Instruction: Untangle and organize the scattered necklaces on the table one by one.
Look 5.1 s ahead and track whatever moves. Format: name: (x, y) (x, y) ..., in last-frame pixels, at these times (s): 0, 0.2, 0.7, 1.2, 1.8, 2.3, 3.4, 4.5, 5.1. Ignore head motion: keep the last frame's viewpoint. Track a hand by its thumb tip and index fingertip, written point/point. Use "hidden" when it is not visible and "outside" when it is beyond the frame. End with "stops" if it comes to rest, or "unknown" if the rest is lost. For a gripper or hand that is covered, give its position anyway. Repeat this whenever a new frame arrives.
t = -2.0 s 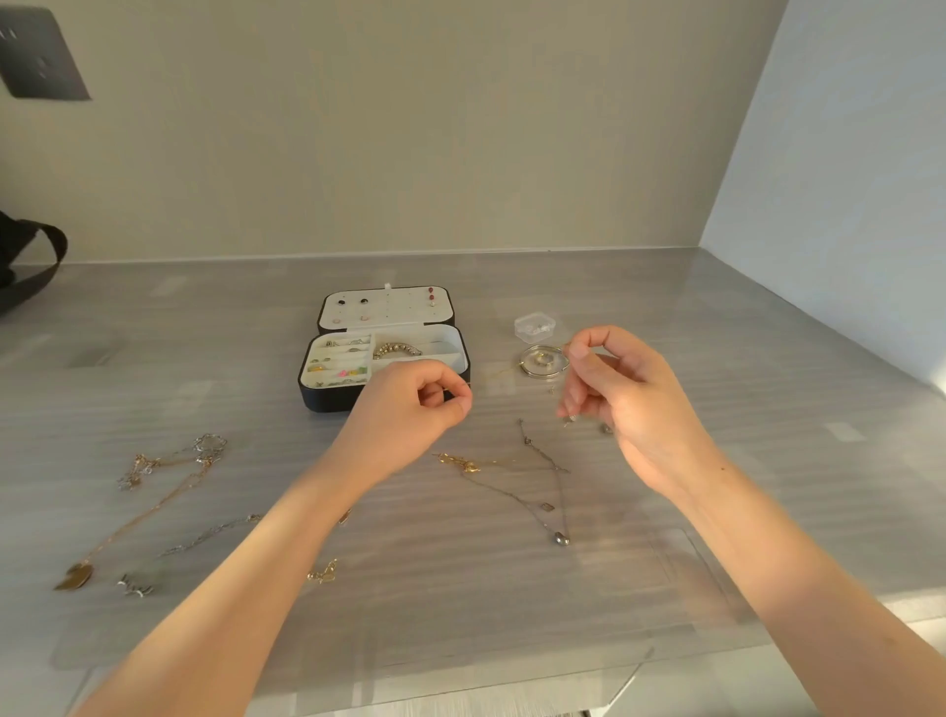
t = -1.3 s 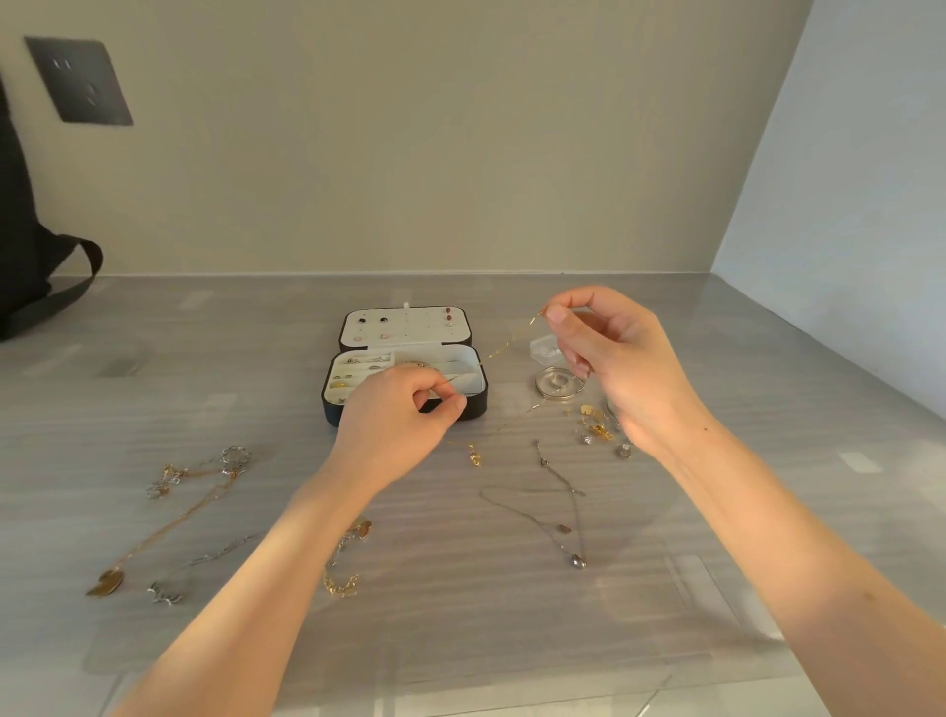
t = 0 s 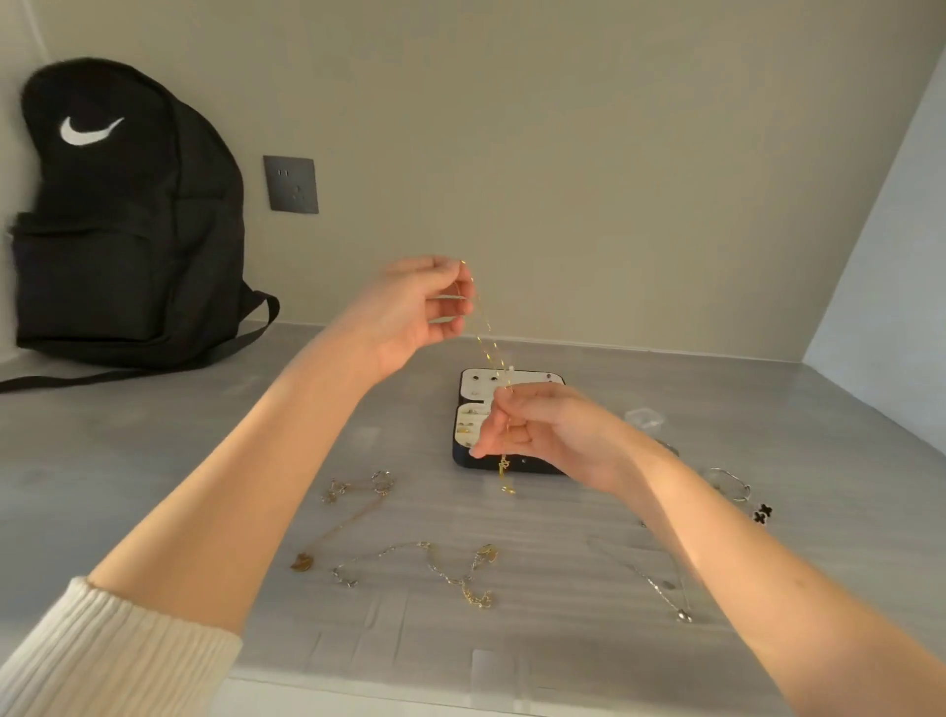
gold chain necklace: (494, 356) (392, 370) (335, 447) (364, 448) (339, 447) stops
thin silver necklace with bead pendant: (650, 582) (650, 582) (650, 582) (650, 582) (650, 582) (658, 547) (359, 454) (340, 461) (340, 461)
silver chain necklace with charm: (399, 547) (399, 547) (399, 547) (399, 547) (399, 547) (399, 547) (399, 547) (431, 560) (449, 565)
left hand: (459, 271)/(467, 278) (320, 317)/(325, 317) (237, 435)/(239, 452) (323, 402)/(334, 406) (615, 492)/(614, 497) (673, 493)/(677, 480) (293, 436)/(288, 448) (422, 523)/(426, 530) (460, 626)/(494, 579)
right hand: (494, 392)/(488, 429) (454, 403)/(447, 416) (426, 428)/(408, 424) (487, 400)/(475, 404) (641, 510)/(649, 516) (650, 450)/(656, 465) (442, 423)/(433, 434) (479, 547)/(482, 541) (495, 542)/(507, 540)

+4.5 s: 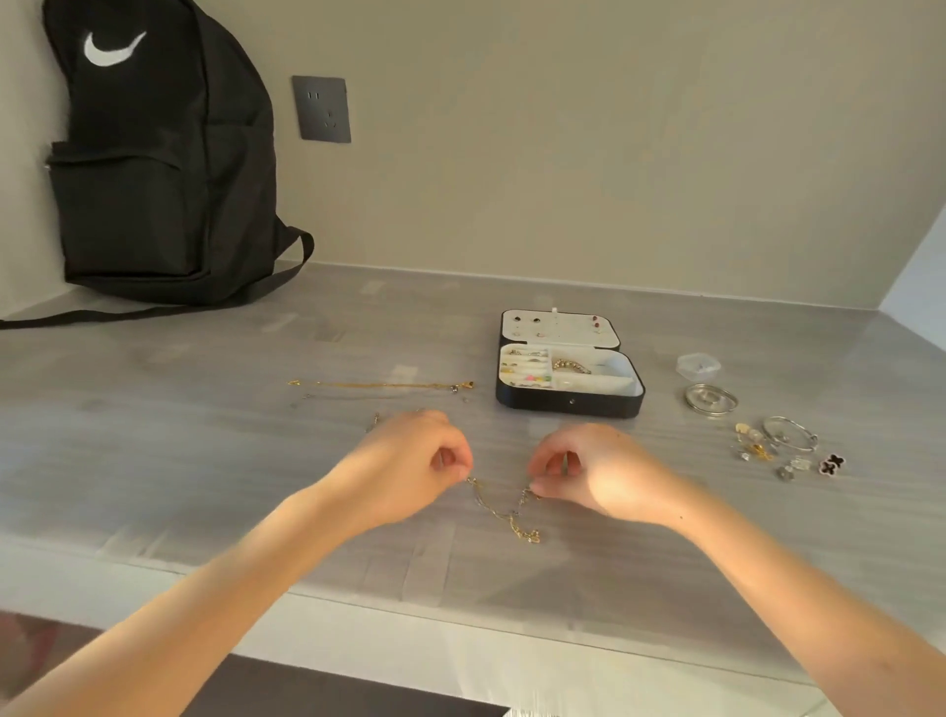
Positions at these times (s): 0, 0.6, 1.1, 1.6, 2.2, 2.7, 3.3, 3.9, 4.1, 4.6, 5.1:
gold butterfly pendant necklace: (514, 517) (528, 511) (549, 502) (543, 500) (575, 522) (592, 505) (597, 501) (641, 522) (640, 535) (641, 527) (635, 520)
silver chain necklace with charm: (480, 494) (503, 499) (554, 492) (540, 479) (564, 502) (591, 503) (600, 500) (633, 501) (642, 509) (653, 503) (675, 507)
left hand: (468, 459)/(472, 466) (513, 558)/(543, 515) (559, 588)/(597, 541) (539, 476)/(548, 470) (560, 493)/(577, 477) (547, 472)/(537, 480) (546, 472)/(547, 482) (584, 460)/(590, 471) (590, 472)/(602, 490) (600, 468)/(606, 477) (608, 446)/(605, 454)
right hand: (525, 484)/(528, 479) (543, 480)/(555, 479) (603, 462)/(603, 460) (559, 554)/(558, 537) (587, 523)/(603, 533) (597, 496)/(584, 485) (605, 490)/(611, 493) (660, 532)/(665, 542) (670, 532)/(677, 543) (676, 510)/(676, 520) (614, 479)/(609, 484)

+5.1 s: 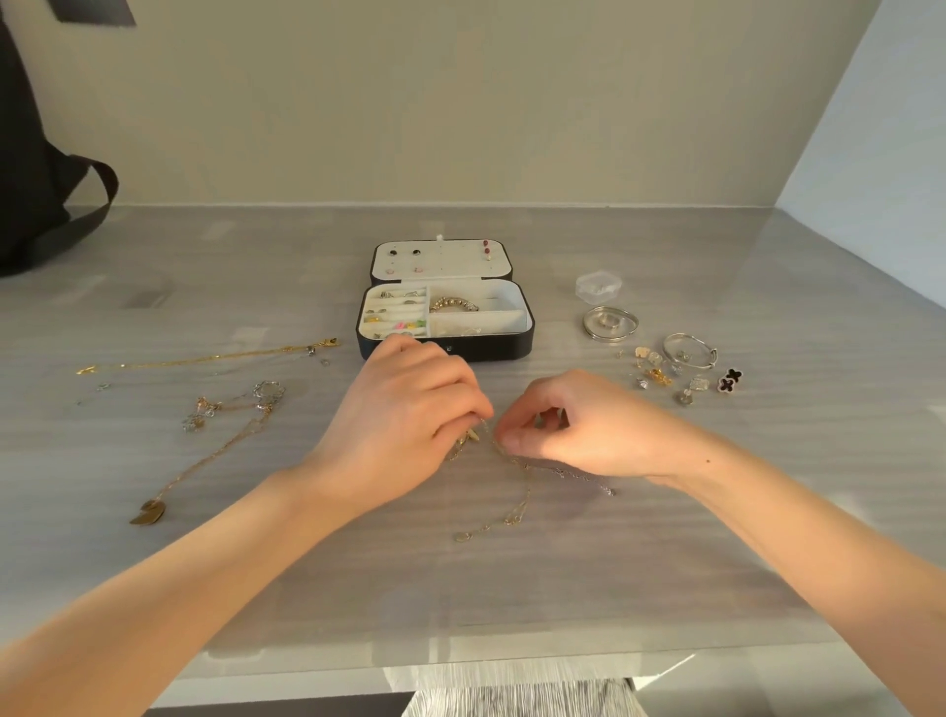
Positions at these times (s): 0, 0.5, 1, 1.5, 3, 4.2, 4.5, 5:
gold butterfly pendant necklace: (525, 480) (517, 477) (513, 464) (510, 473) (500, 402) (513, 516) (512, 513) (485, 491)
silver chain necklace with charm: (554, 472) (548, 473) (543, 465) (534, 462) (550, 373) (573, 529) (560, 527) (532, 504)
left hand: (485, 402)/(485, 410) (483, 403)/(486, 411) (506, 419)/(498, 429) (537, 435)/(522, 430) (459, 410)/(461, 423) (455, 459)/(451, 444) (447, 454)/(442, 460) (425, 405)/(421, 411)
right hand: (496, 439)/(489, 446) (496, 440)/(498, 442) (509, 416)/(509, 420) (509, 424)/(511, 427) (584, 383)/(584, 383) (496, 438)/(484, 417) (467, 442)/(471, 440) (508, 399)/(513, 408)

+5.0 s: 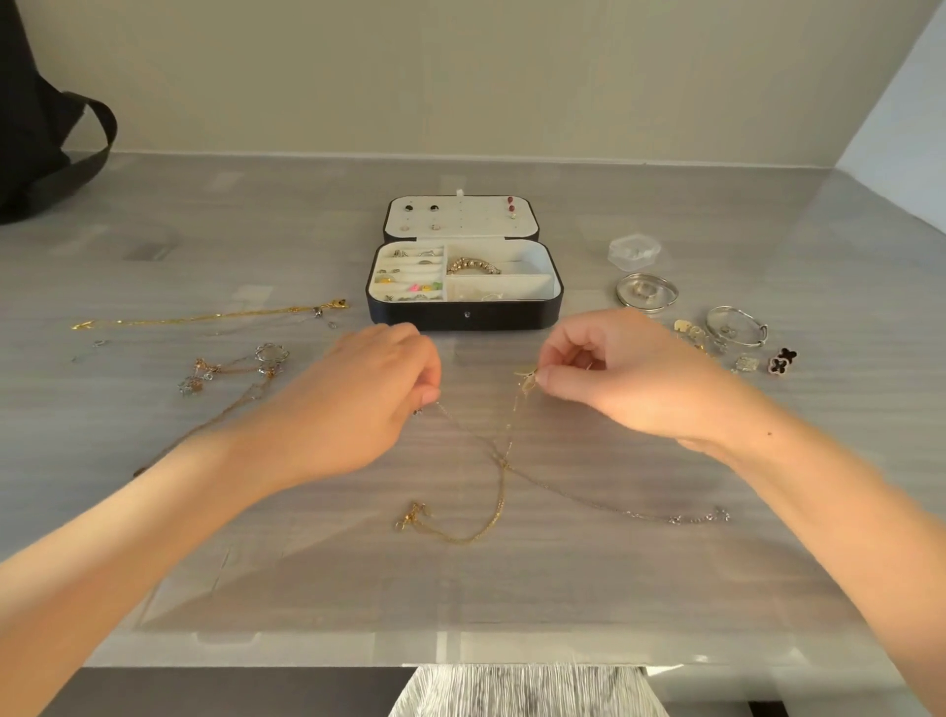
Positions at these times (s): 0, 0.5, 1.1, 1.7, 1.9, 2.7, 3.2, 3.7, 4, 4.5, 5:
gold butterfly pendant necklace: (503, 473) (500, 448) (506, 453) (491, 457) (494, 459) (477, 448) (472, 445) (456, 444) (460, 455) (458, 464) (457, 468)
silver chain necklace with charm: (554, 491) (560, 473) (554, 468) (543, 457) (539, 453) (540, 456) (539, 458) stops
left hand: (439, 376)/(434, 383) (445, 366)/(440, 370) (436, 356)/(435, 364) (419, 369)/(413, 377) (458, 402)/(464, 415) (499, 480)/(504, 382) (498, 490)/(502, 374) (498, 497)/(485, 338) (483, 410)/(467, 398) (463, 412)/(440, 396) (404, 427)/(398, 422)
right hand: (531, 373)/(537, 383) (573, 356)/(571, 359) (520, 362)/(526, 365) (503, 400)/(493, 381) (505, 384)/(504, 374) (525, 351)/(520, 368) (506, 341)/(491, 359) (483, 334)/(466, 353) (458, 333)/(445, 351) (408, 358)/(411, 378) (409, 385)/(415, 364)

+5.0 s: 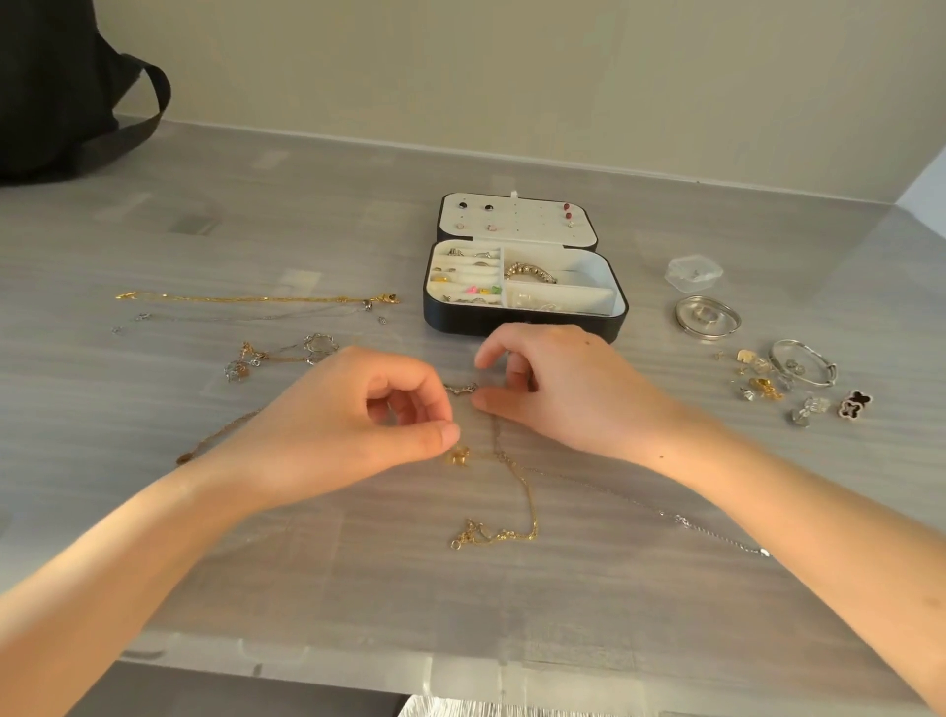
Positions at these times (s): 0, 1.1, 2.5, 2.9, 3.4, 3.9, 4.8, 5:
gold butterfly pendant necklace: (525, 491) (524, 474) stops
silver chain necklace with charm: (591, 486) (600, 486) (585, 454) (544, 418) (542, 421) (603, 465) (543, 421) (543, 421)
left hand: (472, 442)/(461, 434) (514, 416)/(516, 427) (526, 392)/(536, 404) (523, 393)/(533, 405) (529, 413)/(550, 406) (543, 421)/(545, 426) (542, 429)/(547, 422) (533, 426)/(538, 424)
right hand: (464, 393)/(469, 371) (547, 411)/(557, 411) (546, 407)/(536, 414) (532, 425)/(532, 430) (539, 430)/(539, 432) (543, 431)/(545, 432) (535, 432)/(539, 438) (545, 434)/(545, 437)

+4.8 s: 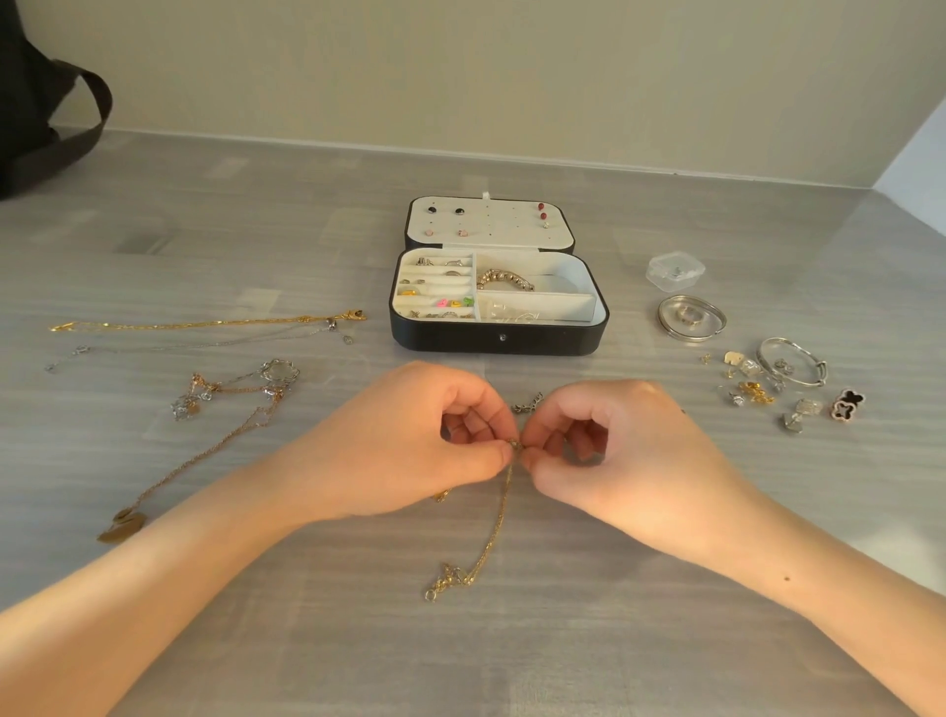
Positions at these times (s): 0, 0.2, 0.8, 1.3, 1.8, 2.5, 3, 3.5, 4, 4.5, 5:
gold butterfly pendant necklace: (503, 500) (502, 499) (502, 497) (502, 500) (502, 500) (506, 489) (497, 488) (489, 490) stops
silver chain necklace with charm: (522, 448) (523, 447) (519, 444) (564, 491) (587, 497) (591, 497) (592, 495) (580, 487) stops
left hand: (522, 455)/(526, 449) (512, 452)/(517, 451) (518, 449)/(524, 448) (514, 467)/(521, 461) (520, 459)/(530, 461) (496, 439)/(507, 422) (492, 429)/(496, 424) (457, 394)/(466, 395) (472, 405)/(452, 400) (447, 420)/(453, 403) (463, 396)/(465, 409)
right hand: (514, 459)/(519, 468) (525, 461)/(525, 466) (512, 457)/(506, 461) (524, 445)/(525, 448) (525, 444)/(524, 439) (525, 417)/(530, 421) (523, 409)/(516, 414) (528, 410)/(513, 414) (516, 395)/(523, 396) (525, 382)/(535, 390) (517, 369)/(520, 381)

